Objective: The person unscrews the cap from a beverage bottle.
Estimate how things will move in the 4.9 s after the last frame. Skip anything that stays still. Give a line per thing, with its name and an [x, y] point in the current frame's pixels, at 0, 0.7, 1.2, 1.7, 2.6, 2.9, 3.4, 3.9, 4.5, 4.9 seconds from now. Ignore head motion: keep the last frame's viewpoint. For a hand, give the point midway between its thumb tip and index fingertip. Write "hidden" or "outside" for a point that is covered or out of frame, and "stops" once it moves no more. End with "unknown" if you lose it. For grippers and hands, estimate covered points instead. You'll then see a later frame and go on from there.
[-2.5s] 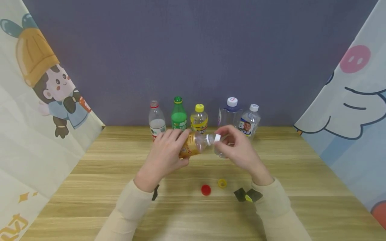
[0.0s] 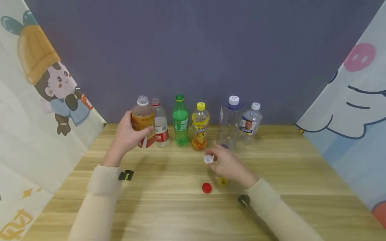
square bottle with amber and red label: [144, 125] [137, 129] [138, 131] stops
white bottle cap: [209, 159] [209, 170] [209, 176] stops
left hand: [145, 119] [136, 124] [138, 128] [140, 128] [139, 130] [140, 131] [140, 132] stops
right hand: [209, 162] [210, 173] [209, 179] [209, 180] [212, 163] [207, 136] [202, 118] [202, 113] [201, 114] [203, 118]

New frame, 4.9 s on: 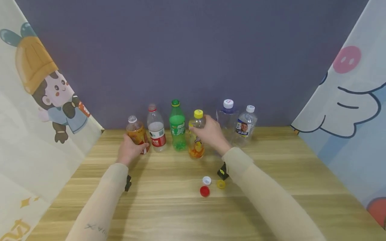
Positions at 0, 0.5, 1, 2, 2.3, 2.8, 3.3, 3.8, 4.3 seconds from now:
iced tea bottle with yellow label: [197, 135] [198, 142] [200, 142] [197, 139] [198, 139] [202, 137] [201, 140] stops
bright yellow bottle cap: [198, 114] [203, 119] [211, 119] [218, 118] [221, 119] [225, 116] [224, 120] [222, 125] [224, 134]
left hand: [138, 140] [140, 147] [144, 155] [184, 139] [196, 144] [200, 147] [196, 153] [190, 150] [187, 149]
right hand: [199, 121] [201, 127] [207, 128] [208, 129] [210, 129] [214, 127] [213, 130] [215, 132] [229, 132]

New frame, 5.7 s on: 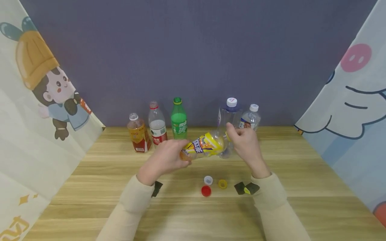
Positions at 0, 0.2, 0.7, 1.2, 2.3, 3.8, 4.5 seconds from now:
right hand: [236, 136] [235, 136] [235, 139] [229, 140] [232, 138] [233, 139] [229, 140]

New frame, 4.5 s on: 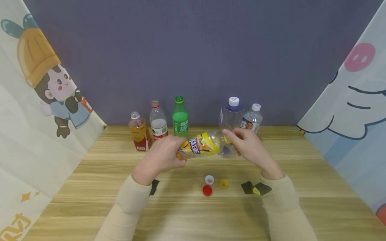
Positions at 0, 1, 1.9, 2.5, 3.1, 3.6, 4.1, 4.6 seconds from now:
right hand: [231, 140] [236, 137] [233, 138] [229, 138] [236, 136] [232, 138] [229, 139] [227, 133]

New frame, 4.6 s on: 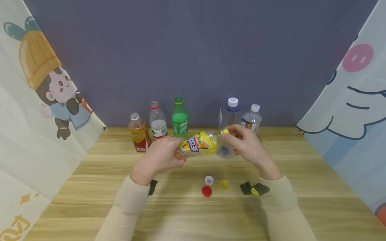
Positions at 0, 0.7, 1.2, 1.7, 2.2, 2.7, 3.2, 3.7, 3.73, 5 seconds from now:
right hand: [226, 134] [233, 137] [228, 135] [227, 131] [226, 133] [225, 134] [227, 134] [228, 137] [227, 136] [228, 132]

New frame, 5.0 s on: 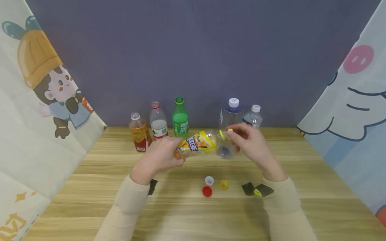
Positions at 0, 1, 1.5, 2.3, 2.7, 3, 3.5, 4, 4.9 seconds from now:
iced tea bottle with yellow label: [197, 143] [197, 135] [196, 133] [200, 132] [202, 130] [202, 130] [203, 130] stops
bright yellow bottle cap: [230, 133] [225, 161] [226, 184] [225, 200] stops
left hand: [185, 154] [191, 146] [193, 143] [202, 140] [204, 138] stops
right hand: [229, 132] [226, 164] [228, 188] [229, 206] [228, 207] [227, 206] [227, 188] [236, 141] [235, 109]

